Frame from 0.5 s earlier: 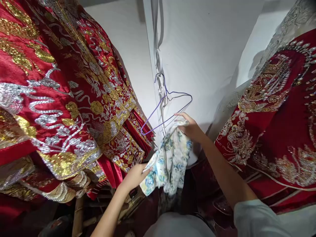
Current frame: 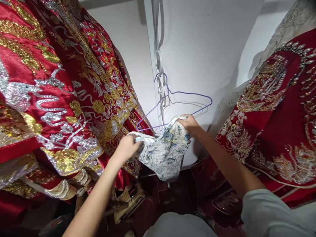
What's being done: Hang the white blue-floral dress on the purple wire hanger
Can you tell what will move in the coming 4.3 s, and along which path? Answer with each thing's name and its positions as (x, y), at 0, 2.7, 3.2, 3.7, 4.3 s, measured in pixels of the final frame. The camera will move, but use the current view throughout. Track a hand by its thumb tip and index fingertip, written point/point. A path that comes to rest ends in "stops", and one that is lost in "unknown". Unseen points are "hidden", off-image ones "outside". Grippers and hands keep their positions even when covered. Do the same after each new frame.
white blue-floral dress: (164, 153) hidden (157, 141) (158, 141) (171, 134)
purple wire hanger: (170, 105) hidden (160, 105) stops

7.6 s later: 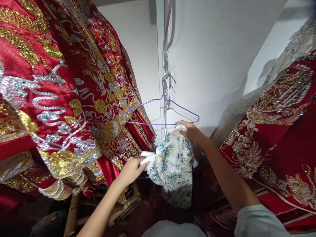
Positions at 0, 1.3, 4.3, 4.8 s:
white blue-floral dress: (173, 163) (164, 146) (166, 153) (159, 147)
purple wire hanger: (162, 109) (162, 109) hidden (170, 107)
left hand: (150, 162)/(149, 166) (144, 119)/(141, 118) unknown
right hand: (180, 131)/(176, 124) (185, 125)/(196, 130) (225, 111)/(223, 115) (199, 139)/(202, 140)

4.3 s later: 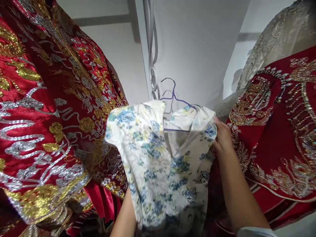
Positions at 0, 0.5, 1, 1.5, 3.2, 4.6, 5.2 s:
white blue-floral dress: (163, 165) (154, 160) (151, 153) (158, 147) (160, 153) (176, 188) (160, 173)
right hand: (211, 117)/(210, 120) (193, 146)/(195, 146) (167, 162)/(169, 172) (166, 172)/(165, 180) (165, 123)/(163, 132) (168, 175)/(167, 167) (167, 129)/(167, 130)

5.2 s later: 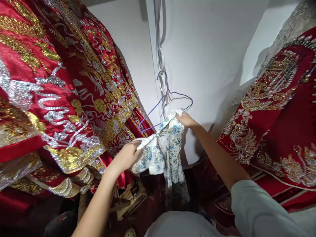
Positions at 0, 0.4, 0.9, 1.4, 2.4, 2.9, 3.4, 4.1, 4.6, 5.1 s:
white blue-floral dress: (164, 153) (161, 143) (173, 131) (181, 136) (130, 156) (158, 142) (163, 136) (162, 137) (162, 131) (160, 130)
purple wire hanger: (166, 105) (166, 105) (166, 105) (166, 105) hidden hidden (161, 101) stops
left hand: (147, 149)/(145, 149) (152, 114)/(149, 119) (152, 104)/(148, 108) (151, 109)/(144, 113) unknown
right hand: (173, 114)/(172, 116) (174, 121)/(176, 122) (202, 108)/(205, 107) unknown

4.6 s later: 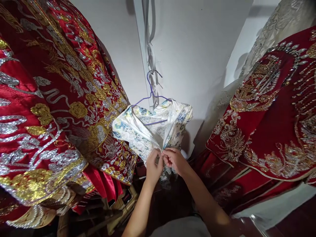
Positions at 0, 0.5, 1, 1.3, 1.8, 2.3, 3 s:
white blue-floral dress: (154, 135) (153, 134) (153, 138) (154, 132) (170, 157) (169, 159) (160, 144)
left hand: (162, 155)/(162, 160) (156, 151)/(155, 152) (145, 103)/(146, 107) (114, 128)/(119, 132) (160, 136)/(161, 139) (161, 161)/(161, 163) (121, 134)/(123, 133)
right hand: (162, 149)/(163, 155) (147, 100)/(146, 106) (153, 114)/(157, 119) (158, 137)/(160, 142) (164, 142)/(163, 150) (167, 124)/(164, 123) (177, 116)/(185, 122)

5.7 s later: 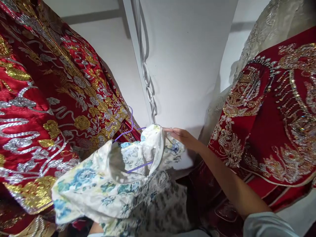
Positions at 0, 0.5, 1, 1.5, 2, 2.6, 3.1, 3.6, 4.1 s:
white blue-floral dress: (128, 188) (155, 163) (151, 157) (147, 151) (163, 139) (161, 148) (158, 138) (173, 148) (171, 175)
right hand: (170, 134)/(172, 137) (195, 110)/(192, 114) (173, 142)/(172, 146) (166, 154)/(168, 163) (162, 143)/(163, 150) (152, 114)/(154, 121) (160, 136)/(164, 143) (173, 146)/(176, 155) (168, 156)/(166, 155)

